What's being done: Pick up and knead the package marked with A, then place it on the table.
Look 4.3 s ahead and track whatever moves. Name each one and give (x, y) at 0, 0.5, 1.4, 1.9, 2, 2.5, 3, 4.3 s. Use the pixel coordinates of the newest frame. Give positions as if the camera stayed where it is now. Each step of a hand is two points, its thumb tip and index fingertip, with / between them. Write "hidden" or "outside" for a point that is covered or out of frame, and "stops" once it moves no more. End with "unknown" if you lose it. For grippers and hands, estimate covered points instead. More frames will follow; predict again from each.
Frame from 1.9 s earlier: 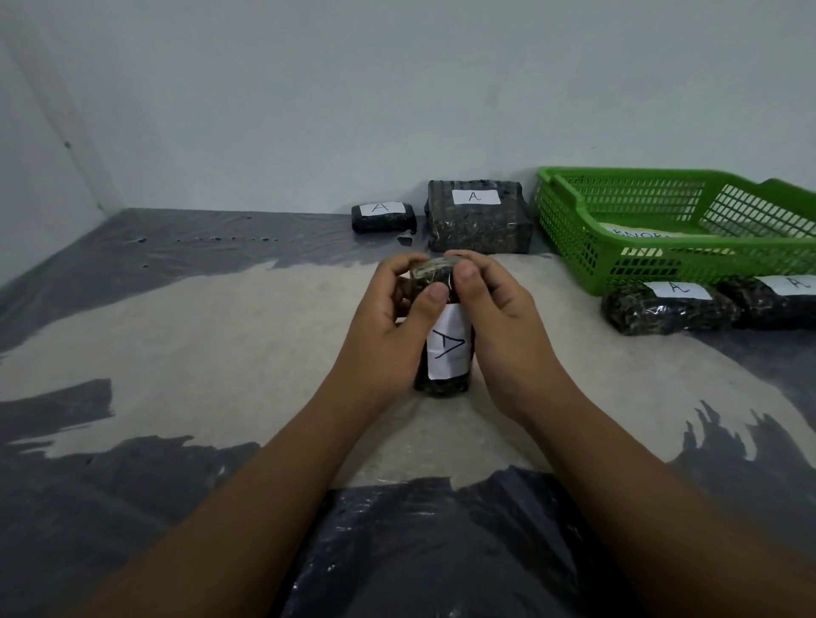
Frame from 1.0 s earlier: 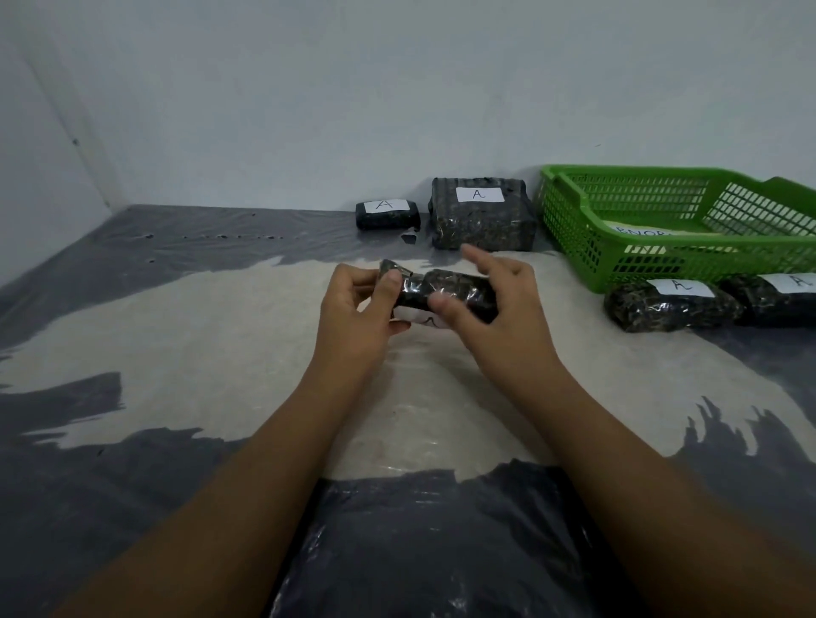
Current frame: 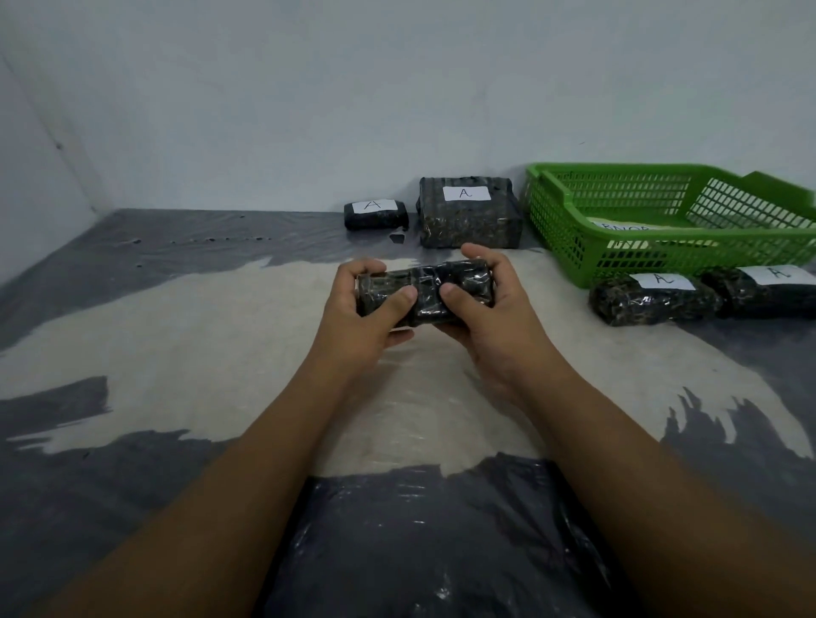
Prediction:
medium oblong dark wrapped package labeled A: (426, 292) (418, 305) (423, 283) (452, 209) (470, 195) (634, 265) (690, 338) (687, 332)
left hand: (409, 289)/(388, 265) (409, 287)/(381, 287) (387, 272)/(389, 262) (434, 225)/(421, 167) (434, 196)/(432, 155) (605, 250)/(599, 234) (608, 348)/(579, 326) (351, 261)/(350, 257)
right hand: (440, 289)/(455, 250) (438, 281)/(435, 257) (442, 258)/(459, 236) (501, 182)/(490, 173) (514, 173)/(522, 142) (624, 312)/(660, 206) (702, 359)/(704, 301) (374, 244)/(374, 242)

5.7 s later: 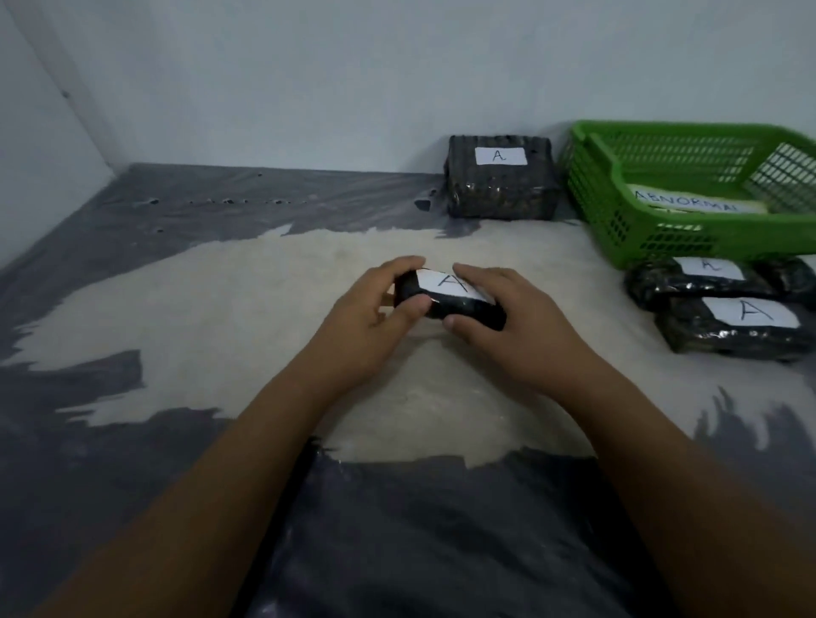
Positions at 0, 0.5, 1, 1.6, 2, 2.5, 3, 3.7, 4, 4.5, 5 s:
left hand: (425, 292)/(430, 256) (424, 291)/(440, 293) (433, 276)/(428, 285) (434, 278)/(428, 274) (433, 277)/(427, 264) (445, 292)/(421, 257) (429, 282)/(435, 276) (425, 276)/(444, 270) (428, 288)/(432, 252) (424, 294)/(421, 252) (426, 287)/(407, 239)
right hand: (446, 316)/(454, 257) (451, 299)/(446, 285) (457, 283)/(456, 276) (465, 278)/(458, 260) (462, 286)/(463, 246) (464, 287)/(457, 259) (466, 280)/(455, 279) (448, 281)/(471, 278) (452, 280)/(479, 267) (439, 302)/(474, 258) (455, 294)/(468, 237)

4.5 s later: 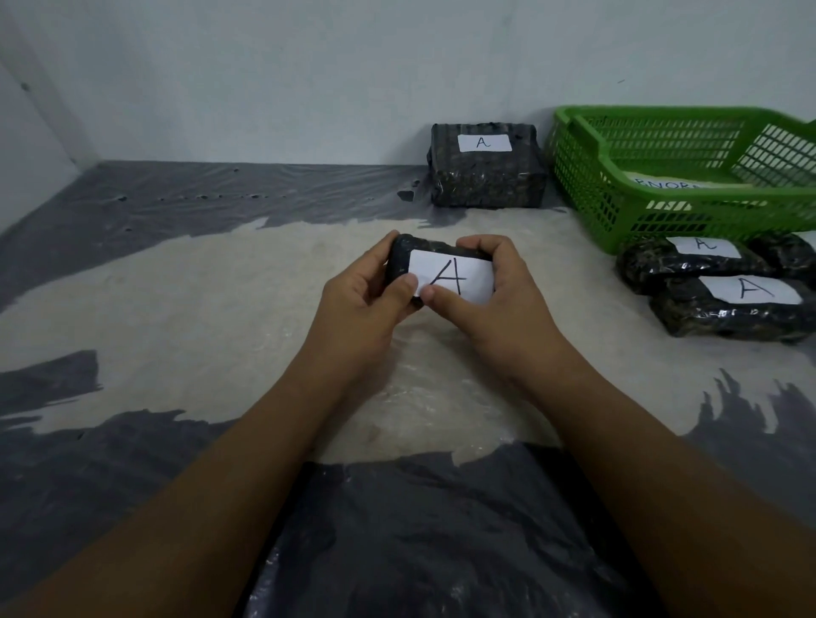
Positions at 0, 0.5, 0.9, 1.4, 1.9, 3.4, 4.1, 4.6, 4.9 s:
small black wrapped package labeled A: (441, 271) (433, 264) (414, 269) (425, 283) (432, 287) (413, 279) (418, 289) (430, 286) (435, 288)
left hand: (406, 278)/(402, 235) (407, 271)/(385, 220) (416, 268)/(369, 215) (411, 268)/(389, 235) (402, 264)/(409, 248) (397, 264)/(388, 250) (418, 265)/(397, 253) (410, 263)/(414, 247) (401, 260)/(405, 231)
right hand: (421, 287)/(458, 238) (438, 277)/(451, 214) (434, 287)/(440, 226) (447, 264)/(440, 250) (426, 281)/(454, 257) (438, 258)/(443, 216) (445, 261)/(435, 259) (442, 262)/(450, 256) (437, 260)/(462, 254)

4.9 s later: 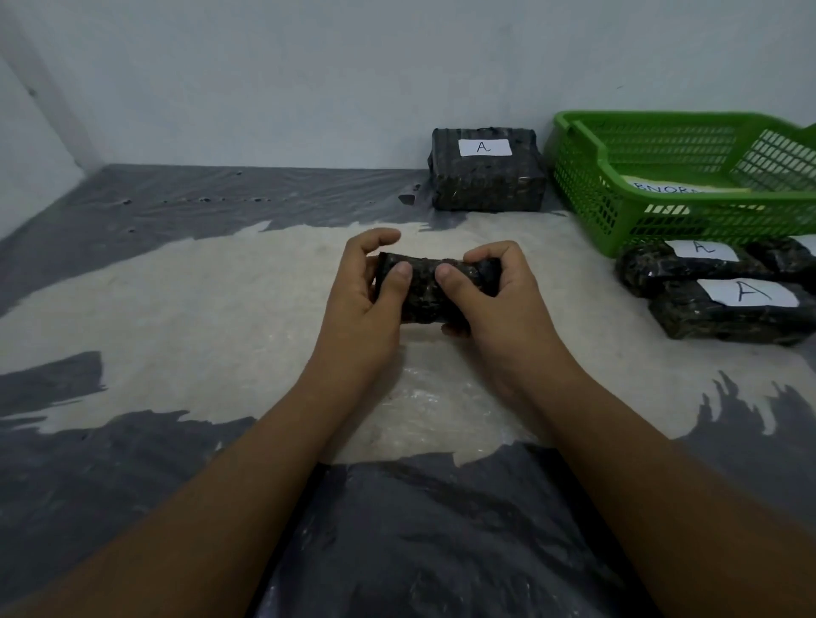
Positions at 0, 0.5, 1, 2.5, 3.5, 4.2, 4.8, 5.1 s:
small black wrapped package labeled A: (436, 291) (439, 280) (436, 270) (428, 286) (417, 273) (425, 281) (430, 282) (452, 277)
left hand: (403, 263)/(407, 234) (400, 264)/(405, 230) (404, 276)/(391, 229) (394, 252)/(408, 245) (418, 272)/(390, 235) (432, 274)/(391, 238) (394, 258)/(398, 231) (420, 277)/(420, 238)
right hand: (438, 263)/(463, 257) (422, 277)/(452, 247) (429, 284)/(448, 232) (431, 269)/(444, 248) (450, 253)/(446, 229) (458, 256)/(444, 244) (443, 260)/(450, 250) (450, 248)/(468, 240)

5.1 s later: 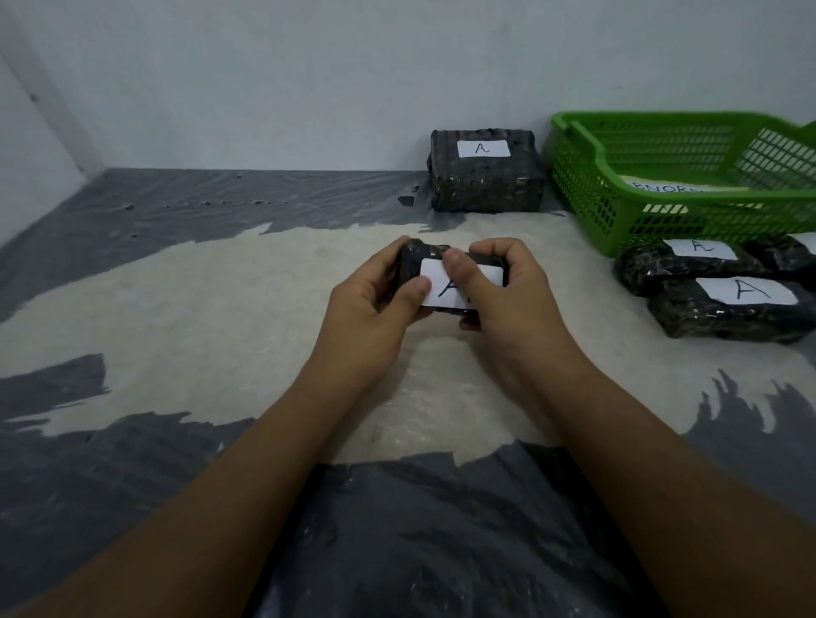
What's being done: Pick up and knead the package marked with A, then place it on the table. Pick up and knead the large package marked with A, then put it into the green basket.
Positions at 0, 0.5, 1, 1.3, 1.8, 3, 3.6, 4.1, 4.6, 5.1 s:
small black wrapped package labeled A: (451, 278) (436, 284) (432, 281) (431, 282) (444, 252) outside outside outside stops
large square dark wrapped package labeled A: (485, 169) (485, 169) (485, 169) (485, 169) (485, 169) (485, 169) (485, 169) (485, 169) (481, 169) (465, 169)
left hand: (419, 278)/(419, 239) (393, 246)/(424, 261) (425, 269)/(421, 261) (422, 273)/(407, 234) (406, 239)/(420, 231) outside outside/(813, 396) (504, 262)/(515, 257) (422, 226)/(423, 215) (411, 193)/(384, 166)
right hand: (449, 249)/(466, 241) (439, 259)/(447, 251) (450, 255)/(451, 246) (439, 275)/(450, 235) (492, 205)/(477, 195) outside outside (565, 249)/(550, 230) (485, 167)/(529, 151) (482, 175)/(501, 162)

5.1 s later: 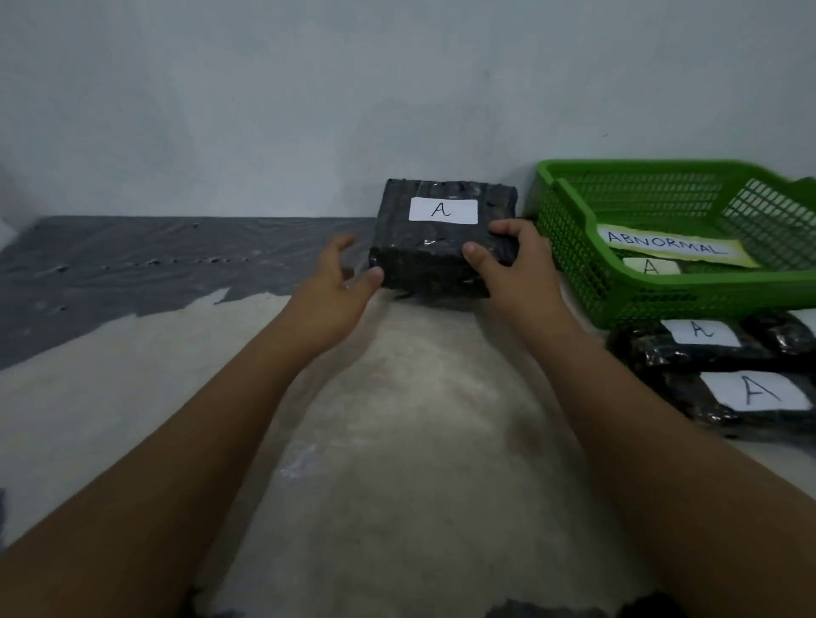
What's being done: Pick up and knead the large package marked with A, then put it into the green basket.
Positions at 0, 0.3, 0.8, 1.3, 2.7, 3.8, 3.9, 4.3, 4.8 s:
large square dark wrapped package labeled A: (444, 236) (393, 317) (390, 377) (399, 381) (390, 378) (393, 345) (383, 341) (398, 345) (381, 342)
left hand: (383, 267)/(353, 231) (340, 336)/(324, 281) (374, 424)/(329, 364) (386, 415)/(341, 375) (357, 400)/(305, 333) (371, 399)/(305, 337) (368, 400)/(294, 337) (347, 389)/(303, 348) (287, 371)/(293, 368)
right hand: (462, 246)/(483, 228) (445, 332)/(468, 284) (416, 417)/(451, 360) (419, 391)/(459, 362) (424, 409)/(457, 343) (409, 407)/(483, 322) (402, 408)/(474, 321) (430, 386)/(472, 354) (471, 367)/(448, 351)

